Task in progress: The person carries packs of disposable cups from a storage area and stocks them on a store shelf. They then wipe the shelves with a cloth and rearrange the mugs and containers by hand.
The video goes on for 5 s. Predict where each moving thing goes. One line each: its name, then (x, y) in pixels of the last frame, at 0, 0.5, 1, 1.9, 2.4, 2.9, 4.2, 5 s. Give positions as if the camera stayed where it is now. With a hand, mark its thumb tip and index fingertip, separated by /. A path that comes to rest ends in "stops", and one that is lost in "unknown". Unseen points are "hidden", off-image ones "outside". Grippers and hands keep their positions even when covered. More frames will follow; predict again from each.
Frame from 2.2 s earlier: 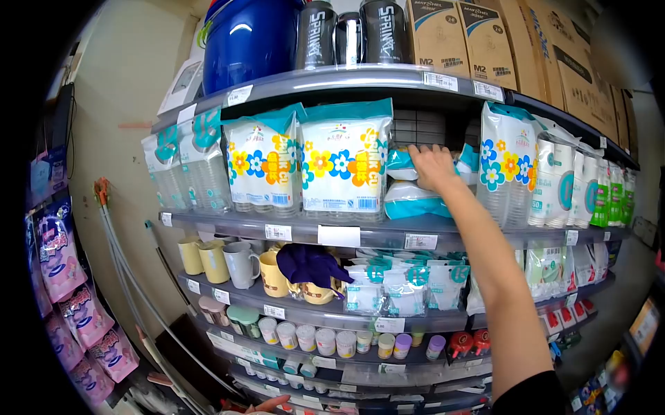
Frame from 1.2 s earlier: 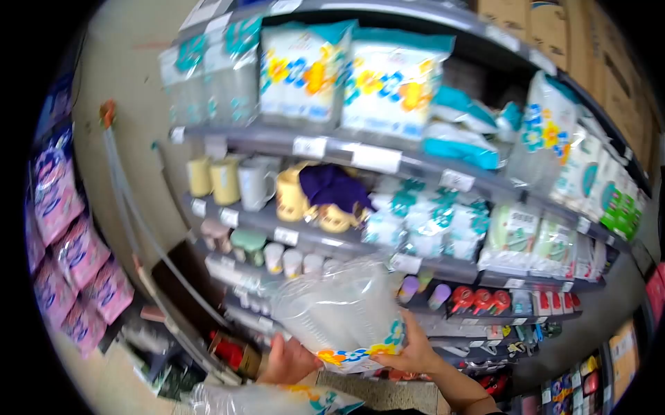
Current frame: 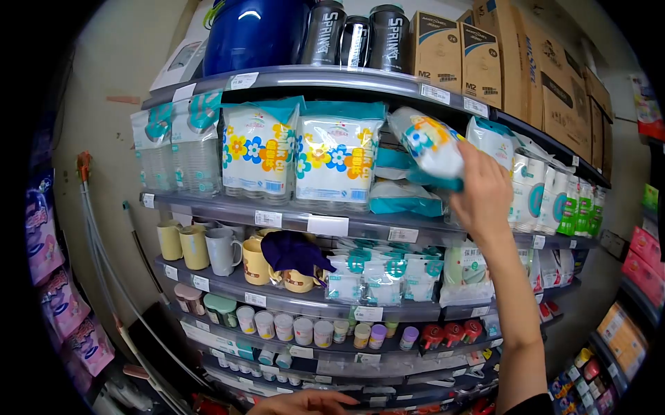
flower-print pack of clear plastic cups: (428, 147) (404, 141) (412, 146) (412, 146) (412, 146) (412, 146) hidden hidden
flower-print pack of clear plastic cups: (490, 145) (490, 145) (490, 145) (490, 145) (490, 145) (470, 167) (414, 162) (414, 162)
flower-print pack of clear plastic cups: hidden hidden (280, 401) (354, 312) (302, 330) (312, 338) (406, 309) (482, 150)
left hand: outside/(349, 398) (307, 410)/(325, 388) (333, 375)/(341, 378) (288, 392)/(305, 368) (270, 379)/(288, 367) (301, 388)/(286, 373) (367, 389)/(357, 354) (383, 385)/(382, 366)
right hand: (464, 183)/(462, 148) (403, 152)/(404, 116) outside/(328, 380) (369, 364)/(342, 364) (473, 202)/(513, 171) (478, 173)/(504, 158) (396, 385)/(448, 328) (504, 135)/(499, 147)

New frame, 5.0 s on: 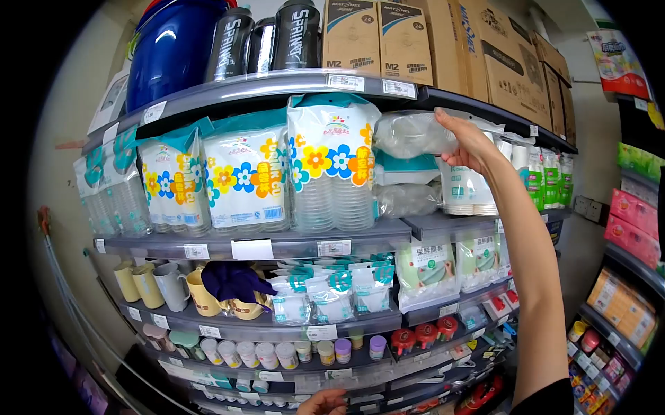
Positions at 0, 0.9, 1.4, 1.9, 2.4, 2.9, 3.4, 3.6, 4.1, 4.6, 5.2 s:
flower-print pack of clear plastic cups: (331, 164) (331, 164) (331, 164) (331, 164) (348, 165) (344, 161) (344, 161) (353, 167) (344, 169) (338, 166) (338, 166)
flower-print pack of clear plastic cups: hidden outside (404, 271) (438, 132) (415, 164) (428, 164) (420, 171) (418, 168) (417, 169) (420, 165) (422, 164)
left hand: (344, 408)/(341, 389) (372, 409)/(384, 408) (352, 347)/(326, 305) (420, 202)/(391, 157) (370, 158)/(352, 120) (433, 152)/(430, 114) (419, 137)/(417, 115) (373, 122)/(369, 99) (358, 134)/(351, 107) (339, 139)/(340, 105) (170, 330)/(160, 300)
right hand: (437, 113)/(437, 128) outside (428, 291)/(432, 251) (455, 187)/(477, 152) (438, 201)/(456, 160) (456, 146)/(469, 111) (427, 122)/(424, 117) (428, 121)/(424, 116) (412, 131)/(420, 107) (435, 161)/(439, 134) (250, 300)/(250, 284)

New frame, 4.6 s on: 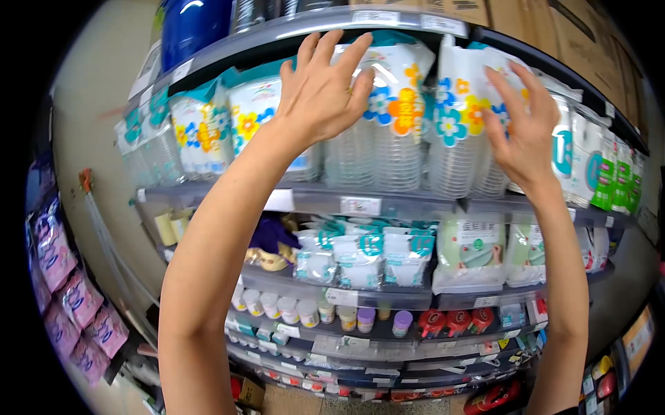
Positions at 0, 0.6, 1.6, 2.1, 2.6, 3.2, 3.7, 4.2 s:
dark purple cloth: (272, 232) (272, 232) (272, 232) (266, 227) (283, 225) (390, 407) (546, 284) (555, 226)
left hand: (363, 77)/(363, 39) (181, 273)/(173, 244) (161, 182)/(149, 154) (190, 264)/(184, 245) (229, 265)/(220, 233) (296, 294)/(287, 260) (521, 172)/(551, 133) (511, 134)/(531, 97)
right hand: (488, 113)/(491, 76) (267, 252)/(269, 235) (200, 135)/(188, 110) (238, 249)/(241, 224) (281, 222)/(277, 218) (406, 377)/(390, 367) (554, 287)/(564, 274) (555, 228)/(559, 221)

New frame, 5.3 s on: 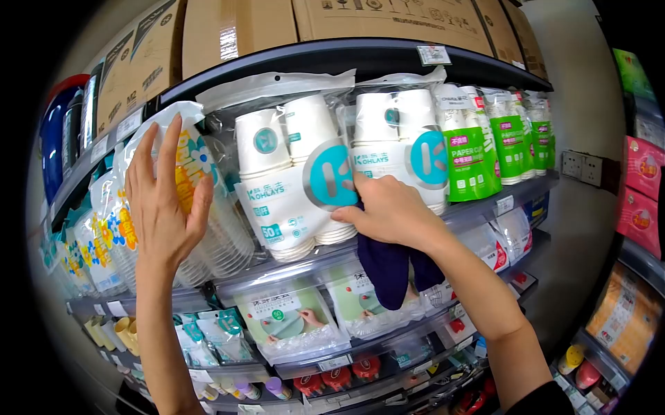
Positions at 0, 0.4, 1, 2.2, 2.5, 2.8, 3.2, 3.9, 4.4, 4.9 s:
dark purple cloth: (393, 265) (389, 271) (497, 297) (481, 241) (481, 237) (500, 235) (522, 236) (548, 237) (534, 282) (523, 278)
left hand: (194, 178)/(180, 121) (222, 176)/(221, 117) (337, 280)/(364, 227) (402, 100)/(384, 77) (414, 96)/(390, 89) (413, 95)/(392, 78) (488, 203)/(504, 166) (513, 348)/(518, 325) (471, 316)/(477, 293) (456, 329)/(460, 302)
right hand: (340, 216)/(355, 195) (339, 218)/(367, 197) (493, 245)/(497, 248) (437, 184)/(455, 148) (446, 180)/(453, 154) (484, 178)/(488, 160) (515, 182)/(517, 173) (559, 198)/(559, 201) (544, 247)/(544, 244) (526, 249)/(528, 243)

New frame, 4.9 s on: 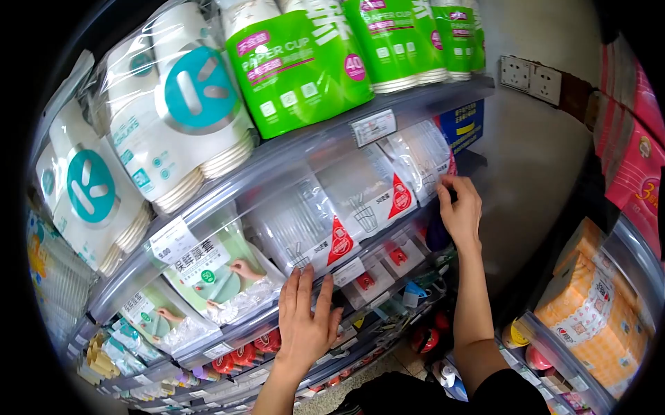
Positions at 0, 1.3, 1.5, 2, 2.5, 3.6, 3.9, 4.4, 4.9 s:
dark purple cloth: (437, 230) (371, 261) (412, 228) (467, 104) (418, 157) (415, 208) (504, 188) (460, 195) (320, 294)
left hand: (334, 311)/(327, 279) (298, 281)/(277, 244) (334, 277)/(322, 235) (432, 221)/(433, 184) (423, 217)/(429, 194) (436, 223)/(441, 201) (420, 247)/(433, 222) (308, 321)/(308, 295) (264, 340)/(257, 319)
right hand: (440, 186)/(444, 177) (343, 201)/(345, 193) (452, 176)/(443, 172) (441, 113)/(446, 109) (419, 175)/(414, 171) (450, 195)/(450, 179) (513, 190)/(518, 183) (455, 202)/(462, 190) (316, 311)/(315, 299)

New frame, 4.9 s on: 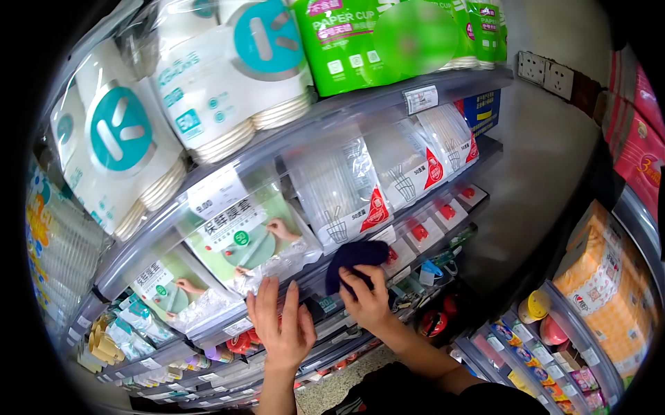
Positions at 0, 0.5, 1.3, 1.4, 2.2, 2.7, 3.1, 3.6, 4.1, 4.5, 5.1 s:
dark purple cloth: (355, 261) (373, 191) (321, 187) (333, 199) (323, 242) (286, 252) (234, 277) (290, 272) (188, 311) (159, 291) (328, 326)
left hand: (297, 310)/(294, 286) (373, 262)/(370, 224) (362, 256)/(369, 224) (365, 261)/(370, 232) (300, 294)/(286, 264) (310, 295)/(290, 273) (313, 298)/(296, 277) (229, 333)/(200, 321) (183, 323)/(160, 315) (183, 327)/(170, 314) (174, 327)/(146, 315)
right hand: (350, 280)/(351, 266) (355, 133)/(350, 115) (331, 201)/(312, 203) (344, 218)/(324, 221) (333, 226)/(331, 198) (237, 213)/(221, 198) (256, 295)/(238, 292) (294, 257)/(293, 220) (156, 276)/(129, 273) (174, 318)/(149, 320) (305, 261)/(306, 232)

